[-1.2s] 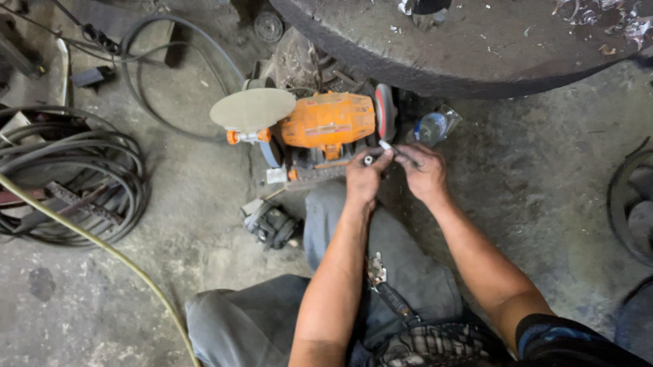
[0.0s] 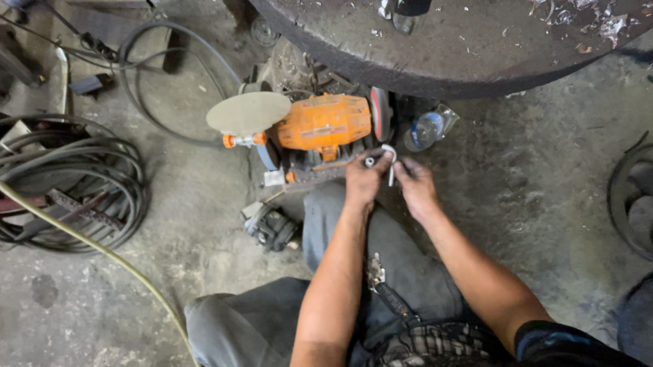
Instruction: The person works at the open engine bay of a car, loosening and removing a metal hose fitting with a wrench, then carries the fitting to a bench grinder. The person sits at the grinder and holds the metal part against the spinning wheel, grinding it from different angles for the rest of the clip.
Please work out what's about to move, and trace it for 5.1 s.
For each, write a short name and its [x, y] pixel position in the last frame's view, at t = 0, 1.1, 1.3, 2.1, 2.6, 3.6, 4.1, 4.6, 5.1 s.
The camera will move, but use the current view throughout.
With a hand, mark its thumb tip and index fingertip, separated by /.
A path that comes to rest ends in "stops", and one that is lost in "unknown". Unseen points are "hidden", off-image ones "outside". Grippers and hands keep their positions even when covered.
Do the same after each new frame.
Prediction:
right hand: [389, 155]/[385, 152] [389, 153]/[382, 152] [388, 152]/[381, 150] [389, 152]/[383, 150] [390, 154]/[384, 151] [390, 163]/[392, 146] [387, 157]/[391, 141] [391, 148]/[396, 141] [393, 145]/[397, 139]

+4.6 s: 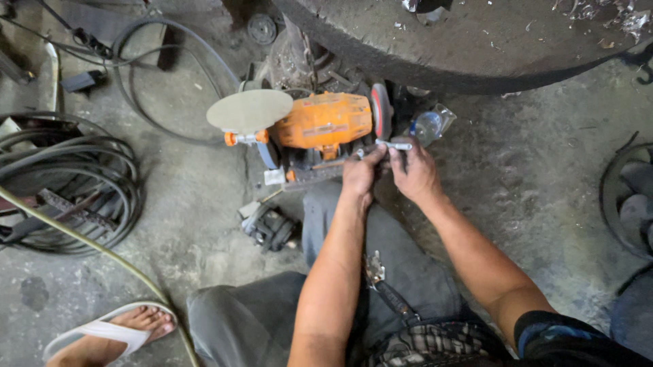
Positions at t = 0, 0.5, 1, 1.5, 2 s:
right hand: [390, 148]/[395, 140] [392, 144]/[396, 138] [392, 142]/[396, 136] [398, 140]/[399, 137] [394, 131]/[394, 132]

